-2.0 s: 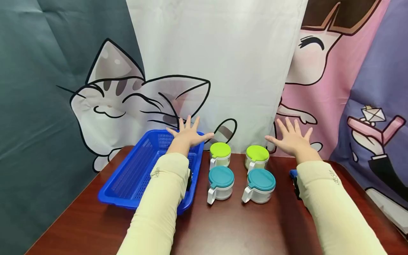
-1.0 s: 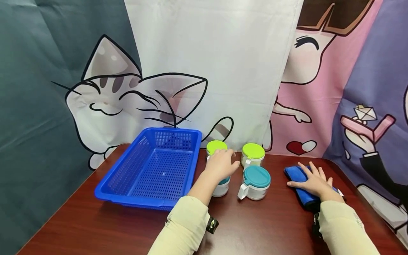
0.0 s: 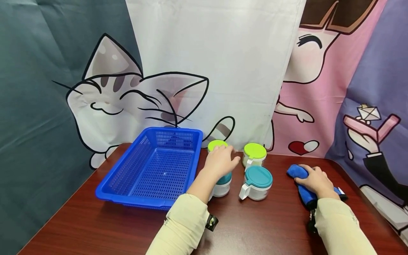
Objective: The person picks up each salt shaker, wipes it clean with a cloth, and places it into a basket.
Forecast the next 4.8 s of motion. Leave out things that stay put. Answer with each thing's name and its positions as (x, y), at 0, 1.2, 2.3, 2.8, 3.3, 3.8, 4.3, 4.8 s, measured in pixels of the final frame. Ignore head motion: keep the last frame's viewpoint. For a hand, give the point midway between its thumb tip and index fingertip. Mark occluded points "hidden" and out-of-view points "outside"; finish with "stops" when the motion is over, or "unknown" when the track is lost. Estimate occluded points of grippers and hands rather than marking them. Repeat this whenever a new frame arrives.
clear salt jar with teal lid: (258, 183) (259, 183) (268, 163) (258, 150) (244, 135) (237, 135) (239, 134) (238, 129)
blue cloth with black trim: (305, 186) (319, 182) (321, 170) (320, 165) (306, 162) (273, 163) (263, 162) (254, 159)
left hand: (236, 155) (246, 193) (253, 168) (242, 152) (230, 136) (225, 135) (229, 136) (231, 136)
right hand: (299, 173) (313, 161) (312, 152) (307, 142) (292, 135) (266, 141) (263, 141) (252, 142)

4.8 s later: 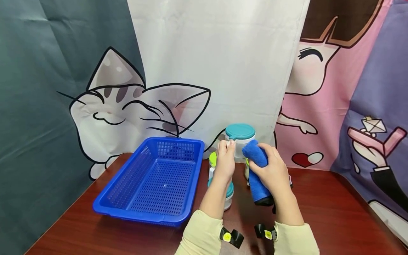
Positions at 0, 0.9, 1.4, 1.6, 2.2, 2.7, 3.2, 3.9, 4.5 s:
blue cloth with black trim: (258, 174) (259, 174) (250, 174) (253, 174) (249, 175) (248, 174) (256, 172) (256, 172) (252, 172)

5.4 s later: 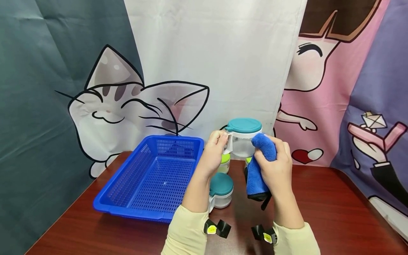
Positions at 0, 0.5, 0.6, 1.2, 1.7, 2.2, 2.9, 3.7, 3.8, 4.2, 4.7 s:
clear salt jar with teal lid: (244, 137) (244, 137) (244, 137) (245, 135) (242, 139) (240, 138) (239, 138) (239, 138) (240, 139) (240, 144) (239, 145)
left hand: (227, 137) (229, 137) (228, 137) (223, 131) (220, 133) (216, 130) (216, 130) (215, 129) (215, 129) (216, 132) (218, 131)

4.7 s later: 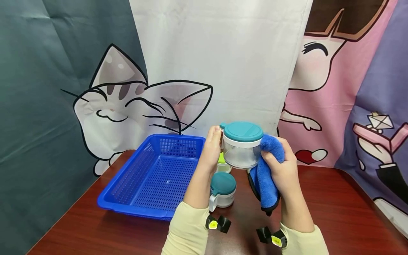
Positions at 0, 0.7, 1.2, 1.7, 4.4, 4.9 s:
clear salt jar with teal lid: (242, 145) (240, 151) (239, 154) (238, 157) (244, 162) (242, 151)
blue cloth with black trim: (266, 174) (271, 178) (270, 180) (274, 183) hidden (269, 178)
left hand: (221, 130) (221, 131) (221, 133) (222, 134) (234, 139) (223, 134)
right hand: (267, 145) (266, 149) (262, 149) (260, 152) unknown

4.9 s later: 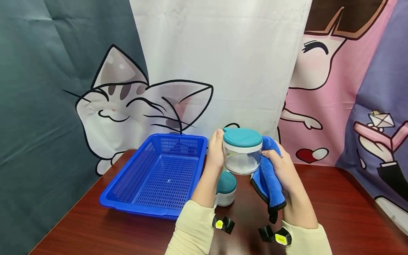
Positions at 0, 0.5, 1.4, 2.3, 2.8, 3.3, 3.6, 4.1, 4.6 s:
clear salt jar with teal lid: (242, 150) (240, 143) (255, 141) (252, 137) (244, 133) (244, 132) (246, 132) (247, 134) (247, 136)
blue cloth with black trim: (269, 177) (259, 174) (268, 167) (261, 169) (249, 172) (251, 173) (251, 173) (256, 173) (257, 172)
left hand: (222, 133) (216, 131) (232, 140) (246, 148) (246, 146) (248, 148) (250, 147) (245, 147) (244, 148)
right hand: (264, 146) (261, 146) (278, 143) (272, 143) (259, 146) (260, 145) (261, 146) (265, 144) (270, 141)

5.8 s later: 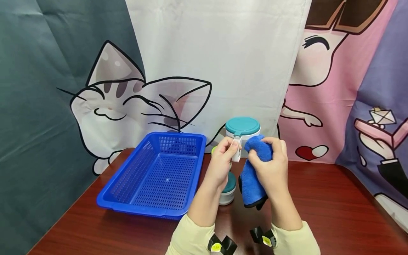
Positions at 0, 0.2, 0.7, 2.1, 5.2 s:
clear salt jar with teal lid: (243, 134) (243, 133) (247, 140) (241, 141) (243, 157)
blue cloth with black trim: (253, 172) (251, 174) (269, 173) (263, 174) (277, 187)
left hand: (239, 145) (240, 145) (237, 149) (221, 143) (220, 137)
right hand: (256, 145) (254, 146) (269, 142) (264, 143) (269, 148)

